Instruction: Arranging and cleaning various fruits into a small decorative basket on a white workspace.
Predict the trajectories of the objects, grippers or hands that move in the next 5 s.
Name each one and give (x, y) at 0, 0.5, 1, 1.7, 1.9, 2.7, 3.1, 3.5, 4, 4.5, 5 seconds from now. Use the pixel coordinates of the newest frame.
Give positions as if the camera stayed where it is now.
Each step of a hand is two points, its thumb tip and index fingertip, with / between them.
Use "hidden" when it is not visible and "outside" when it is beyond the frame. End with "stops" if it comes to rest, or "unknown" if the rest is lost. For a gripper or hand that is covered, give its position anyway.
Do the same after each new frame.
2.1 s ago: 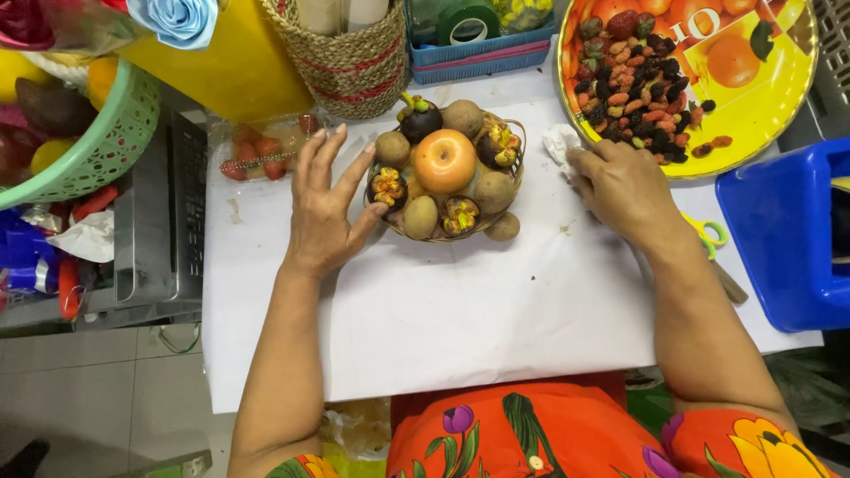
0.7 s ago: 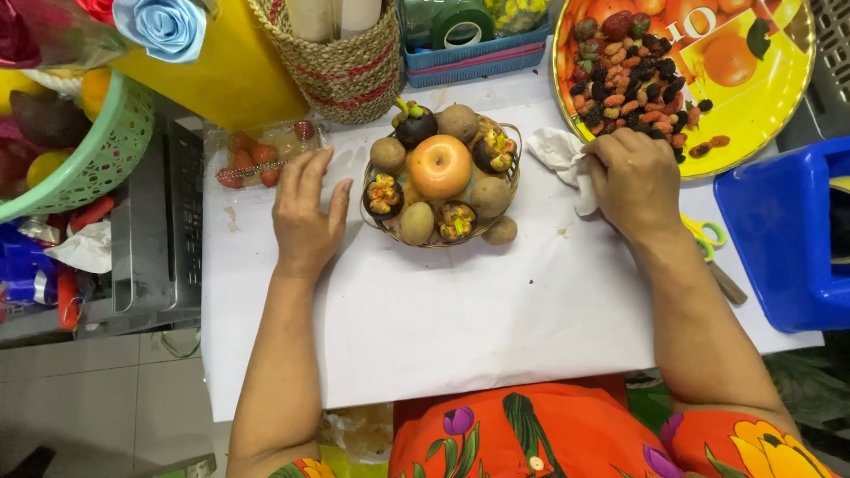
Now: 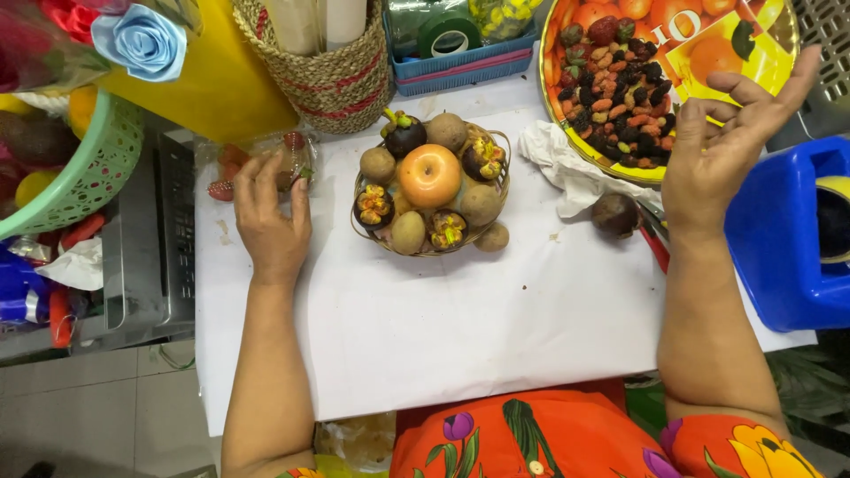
crumpled white tissue: (563, 166) (563, 166) (541, 156) (542, 153) (540, 152) (535, 157) (549, 137) (545, 155) stops
left hand: (296, 178)/(279, 154) (265, 170)/(245, 146) (248, 173)/(243, 161) (272, 172)/(243, 157) (308, 175)/(289, 154) (315, 174)/(270, 157) (320, 174)/(288, 155) (299, 172)/(282, 163) (330, 184)/(329, 166) (343, 191)/(356, 169) (333, 184)/(350, 169)
right hand: (693, 94)/(803, 59) (590, 153)/(596, 121) (559, 193)/(562, 169) (570, 173)/(570, 161) (570, 177)/(570, 164) (564, 180)/(566, 166) (577, 165)/(574, 152) (584, 151)/(586, 133) (542, 183)/(542, 135) (515, 215)/(507, 155) (503, 222)/(495, 163)

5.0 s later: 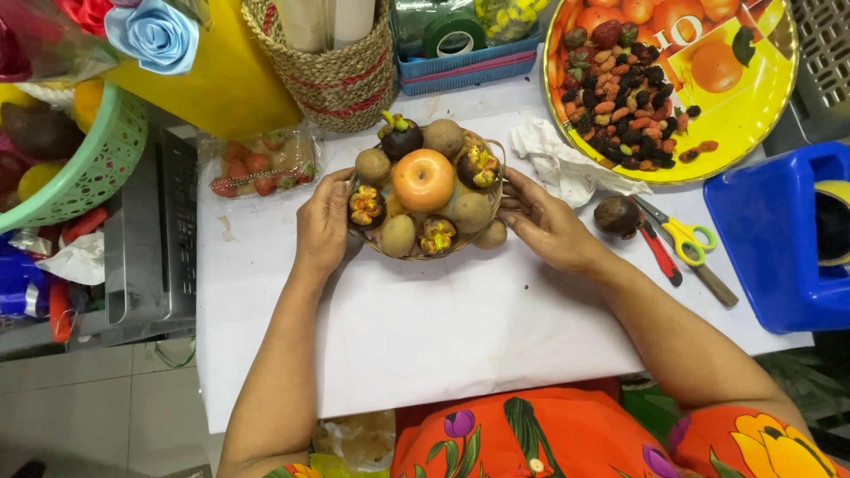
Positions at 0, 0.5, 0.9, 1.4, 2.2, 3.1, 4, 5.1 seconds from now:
crumpled white tissue: (560, 162) (560, 162) (560, 162) (560, 162) (544, 148) (550, 159) (705, 159) (672, 205)
brown sapodilla fruit: (491, 234) (493, 235) (526, 203) stops
right hand: (507, 222)/(499, 163) (487, 255)/(497, 222) (524, 223)/(525, 188) (528, 219)/(528, 181) (563, 189)/(552, 157) (574, 187)/(580, 173) (741, 154)/(733, 158) (699, 201)/(698, 188)

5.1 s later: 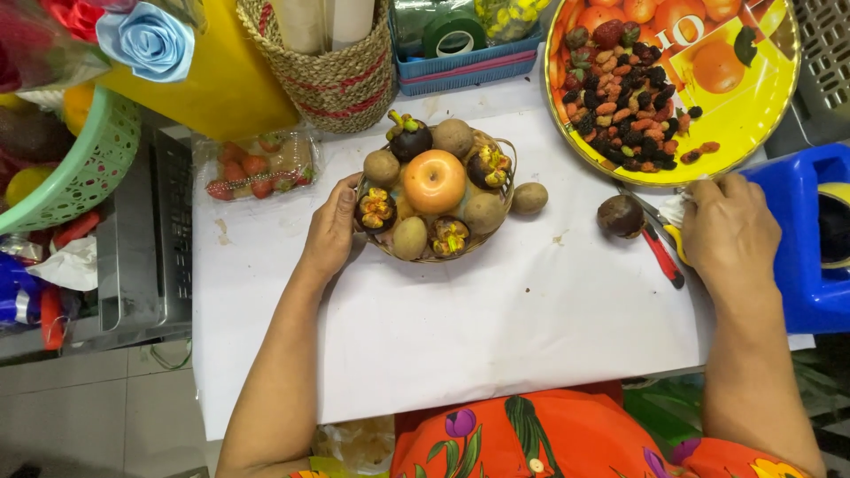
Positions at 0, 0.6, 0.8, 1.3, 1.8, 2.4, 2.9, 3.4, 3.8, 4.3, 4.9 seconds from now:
crumpled white tissue: (675, 207) (704, 209) stops
dark purple mangosteen: (620, 216) (603, 211) (580, 200) (573, 202) (573, 202) (573, 202) (582, 194) (589, 196) (597, 197) (597, 197) (584, 194)
left hand: (348, 189)/(367, 176) (346, 189)/(366, 177) (345, 189)/(368, 176) (340, 185)/(366, 174) (338, 186)/(367, 175) (366, 215)/(366, 152) (372, 238)/(360, 159) (394, 239)/(367, 154) (375, 227)/(366, 154) (371, 214)/(369, 159) (365, 223)/(365, 160)
right hand: (701, 202)/(700, 190) (593, 234)/(603, 190) (576, 221)/(579, 176) (558, 230)/(551, 176) (530, 222)/(529, 174) (545, 211)/(546, 167) (565, 208)/(573, 159) (497, 251)/(510, 191) (488, 237)/(500, 184) (494, 229)/(503, 177) (576, 225)/(580, 167)

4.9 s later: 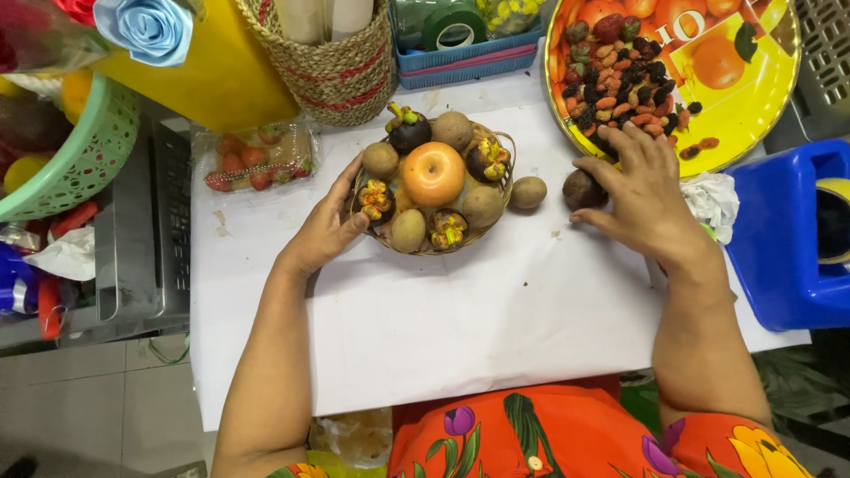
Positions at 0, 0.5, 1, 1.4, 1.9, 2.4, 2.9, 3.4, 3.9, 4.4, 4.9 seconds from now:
brown sapodilla fruit: (527, 193) (527, 193) (529, 198) (544, 192) stops
right hand: (576, 221)/(580, 163) (551, 216)/(562, 159) (528, 213)/(534, 177) (541, 209)/(546, 171) (542, 211)/(544, 172) (544, 209)/(546, 171) (546, 205)/(551, 166) (543, 204)/(548, 163) (544, 204)/(547, 164) (561, 186)/(568, 158) (591, 163)/(594, 145)

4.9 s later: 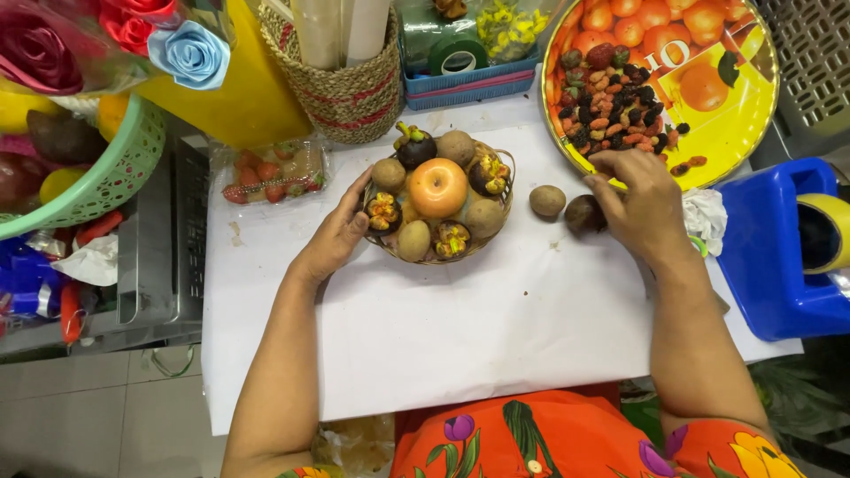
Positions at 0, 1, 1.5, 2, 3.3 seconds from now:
left hand: (374, 212)/(379, 165) (368, 216)/(374, 168) (368, 216)/(375, 168) (375, 223)/(376, 166) (358, 217)/(348, 168)
right hand: (588, 177)/(591, 160) (695, 117)/(694, 108) (651, 116)/(660, 114) (671, 100)/(668, 100) (543, 219)/(545, 185)

